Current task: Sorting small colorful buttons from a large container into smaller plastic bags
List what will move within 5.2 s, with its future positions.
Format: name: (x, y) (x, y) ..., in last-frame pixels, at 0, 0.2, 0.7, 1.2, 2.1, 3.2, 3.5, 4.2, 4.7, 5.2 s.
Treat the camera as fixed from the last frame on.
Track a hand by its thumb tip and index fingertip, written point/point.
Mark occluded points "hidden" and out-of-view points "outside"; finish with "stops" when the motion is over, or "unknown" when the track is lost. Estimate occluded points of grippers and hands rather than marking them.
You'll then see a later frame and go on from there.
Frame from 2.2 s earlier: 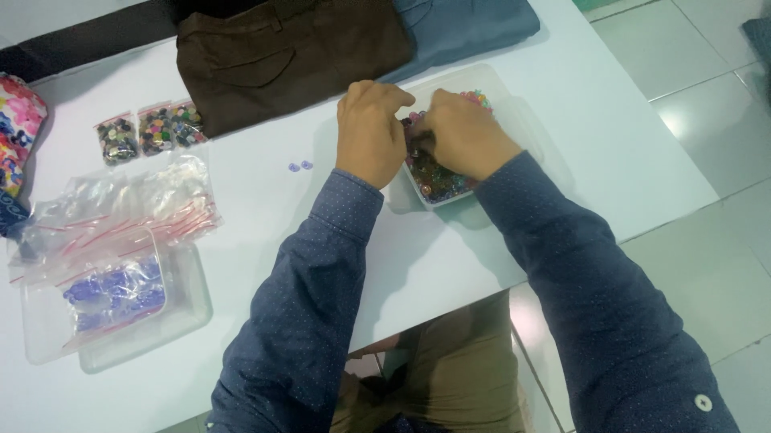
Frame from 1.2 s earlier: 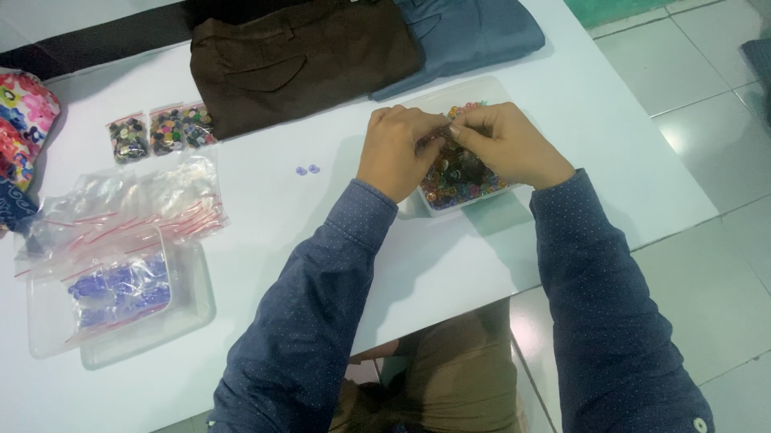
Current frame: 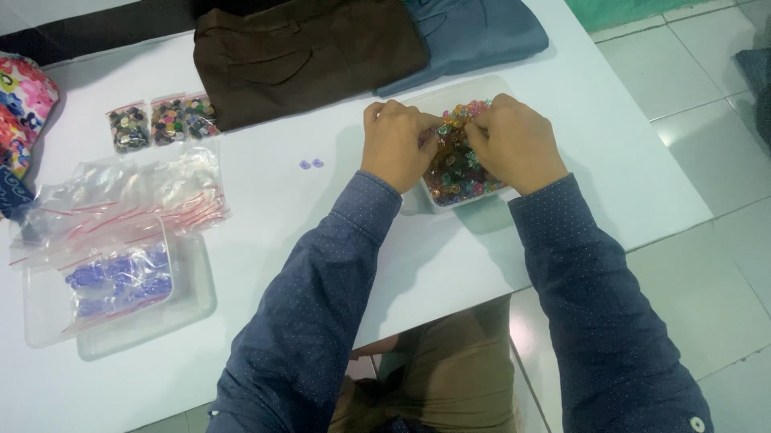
small purple button: hidden hidden hidden (334, 149) (295, 175) (299, 180) (299, 184) (303, 177) stops
small purple button: hidden hidden (449, 120) (346, 141) (304, 172) (310, 175) stops
left hand: (433, 140)/(440, 129) (432, 140)/(439, 128) (438, 132)/(446, 120) (336, 152)/(338, 145) (296, 182)/(292, 170) (287, 181)/(291, 171) (291, 188)/(290, 175) (470, 173)/(486, 146) (433, 171)/(436, 167) (412, 160)/(434, 130)
right hand: (472, 126)/(477, 133) (473, 122)/(483, 129) (450, 121)/(440, 131) (339, 143)/(335, 145) (302, 173)/(301, 171) (311, 171)/(306, 167) (314, 182)/(309, 171) (514, 144)/(496, 136) (499, 148)/(485, 132) (453, 179)/(434, 166)

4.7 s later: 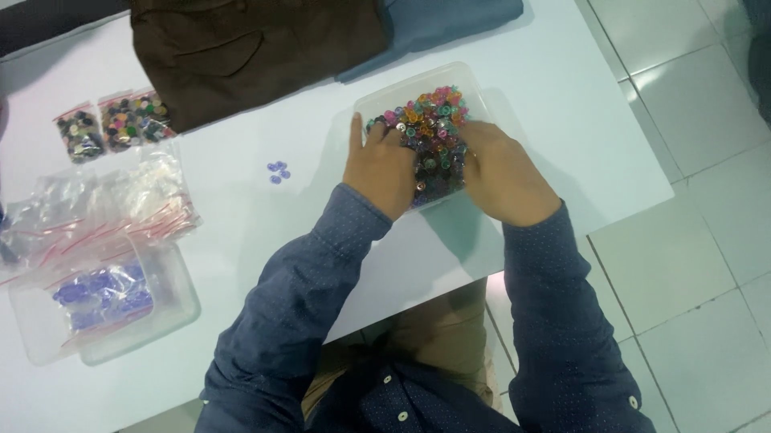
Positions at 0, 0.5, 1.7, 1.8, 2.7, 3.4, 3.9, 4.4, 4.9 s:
left hand: (403, 171)/(406, 164) (381, 162)/(402, 129) (386, 166)/(395, 165) (387, 165)/(397, 160) (395, 155)/(404, 141) (419, 144)/(422, 126) (397, 137)/(396, 137) (393, 137)/(397, 130) (397, 136)/(404, 126)
right hand: (465, 153)/(453, 132) (421, 183)/(403, 167) (426, 145)/(419, 128) (422, 147)/(420, 132) (432, 136)/(431, 124) (425, 123)/(423, 144) (440, 144)/(438, 135) (428, 134)/(416, 122) (415, 141)/(412, 129)

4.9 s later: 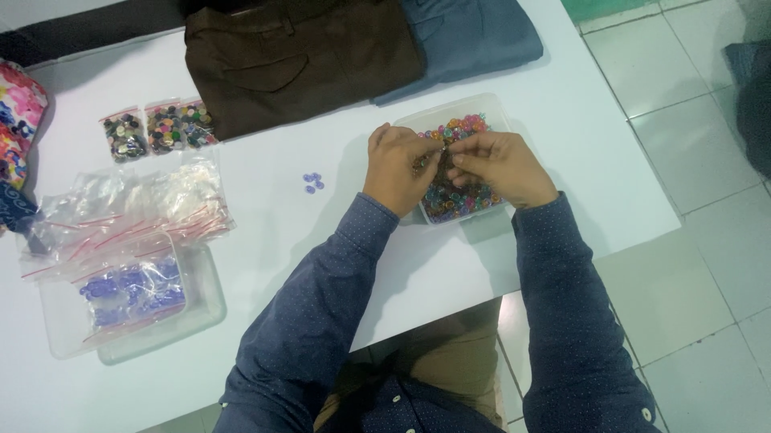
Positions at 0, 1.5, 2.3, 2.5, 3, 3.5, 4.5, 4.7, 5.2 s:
small purple button: (448, 149) (319, 162) stops
left hand: (436, 155)/(442, 147) (283, 182)/(284, 173) (292, 180)/(296, 171) (293, 179)/(297, 171) (292, 178)/(298, 167) (293, 180)/(298, 171) (291, 180)/(295, 173) (288, 182)/(291, 175) (291, 200)/(288, 192)
right hand: (454, 161)/(450, 150) (302, 177)/(297, 168) (300, 170)/(294, 169) (302, 169)/(295, 169) (306, 167)/(299, 167) (309, 170)/(303, 169) (315, 168)/(311, 164) (318, 173)/(315, 168) (340, 187)/(336, 180)

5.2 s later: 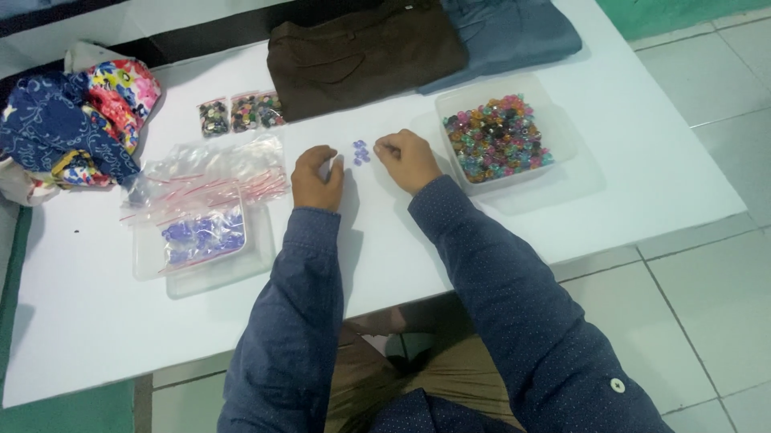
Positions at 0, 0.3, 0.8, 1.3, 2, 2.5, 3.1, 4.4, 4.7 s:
left hand: (337, 159)/(336, 153) (353, 198)/(348, 190) (429, 204)/(434, 188) (470, 108)/(480, 98) (479, 132)/(483, 128) (464, 119)/(478, 110) (463, 121)/(475, 123) (457, 111)/(469, 104) (475, 104)/(486, 100)
right hand: (381, 147)/(378, 144) (388, 186)/(393, 166) (491, 160)/(480, 154) (487, 135)/(494, 155) (524, 83)/(506, 98) (494, 139)/(486, 127) (497, 139)/(481, 121) (504, 112)/(498, 107) (515, 105)/(504, 96)

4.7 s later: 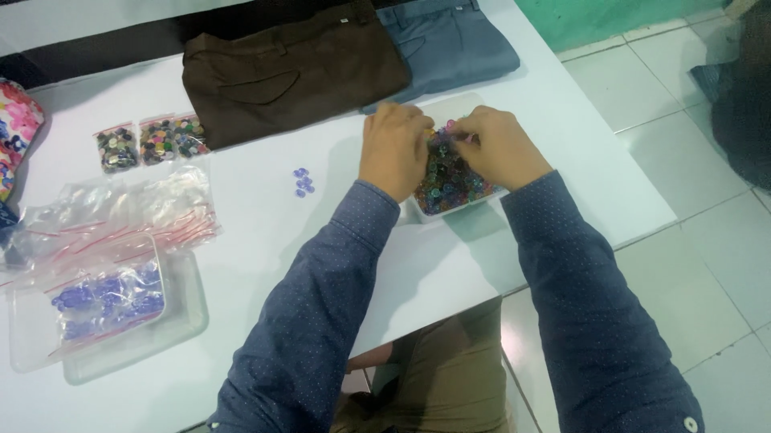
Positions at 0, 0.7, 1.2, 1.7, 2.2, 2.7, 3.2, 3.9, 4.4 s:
left hand: (419, 138)/(430, 133) (439, 129)/(437, 113) (416, 151)/(421, 147) (419, 157)/(426, 148) (417, 157)/(429, 146) (441, 145)/(448, 137) (430, 154)/(437, 146) (426, 151)/(432, 142) (421, 164)/(432, 160)
right hand: (460, 139)/(448, 129) (450, 144)/(432, 128) (438, 174)/(428, 164) (459, 181)/(447, 167) (461, 154)/(453, 149) (459, 151)/(455, 140) (485, 175)/(478, 163) (456, 161)/(446, 142) (442, 186)/(437, 156)

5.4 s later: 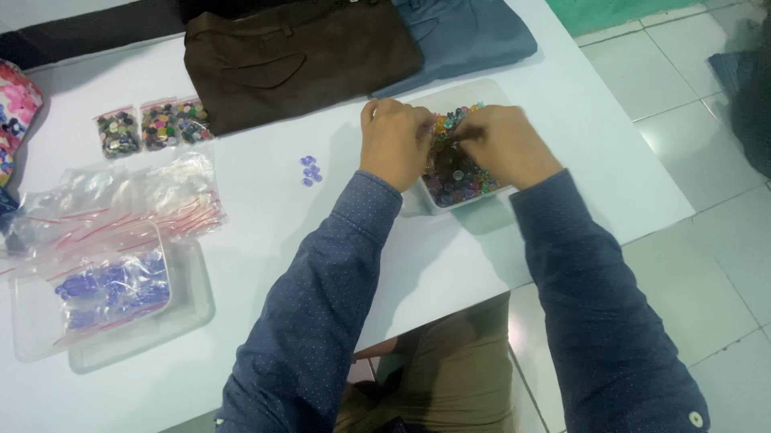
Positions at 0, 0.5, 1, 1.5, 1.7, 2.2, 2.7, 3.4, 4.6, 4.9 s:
small purple button: (308, 182) (308, 182) (308, 182) (308, 182) (308, 182) (308, 182) (308, 182) (302, 183) (289, 204) (289, 204)
small purple button: hidden hidden (444, 131) (331, 167) (300, 193) (314, 192) stops
small purple button: hidden (455, 135) (451, 129) (366, 164) (329, 185) (322, 189) stops
left hand: (423, 137)/(429, 127) (427, 136)/(435, 126) (439, 138)/(444, 124) (329, 179)/(328, 166) (292, 204)/(294, 193) (305, 200)/(304, 194) (286, 197)/(281, 179) (290, 191)/(291, 171) (298, 263)/(291, 237) (295, 317)/(280, 277)
right hand: (463, 143)/(458, 131) (461, 142)/(452, 128) (454, 139)/(447, 124) (370, 180)/(356, 167) (327, 193)/(319, 185) (319, 192)/(313, 186) (326, 190)/(314, 173) (323, 182)/(306, 168) (318, 254)/(310, 251) (303, 283)/(296, 279)

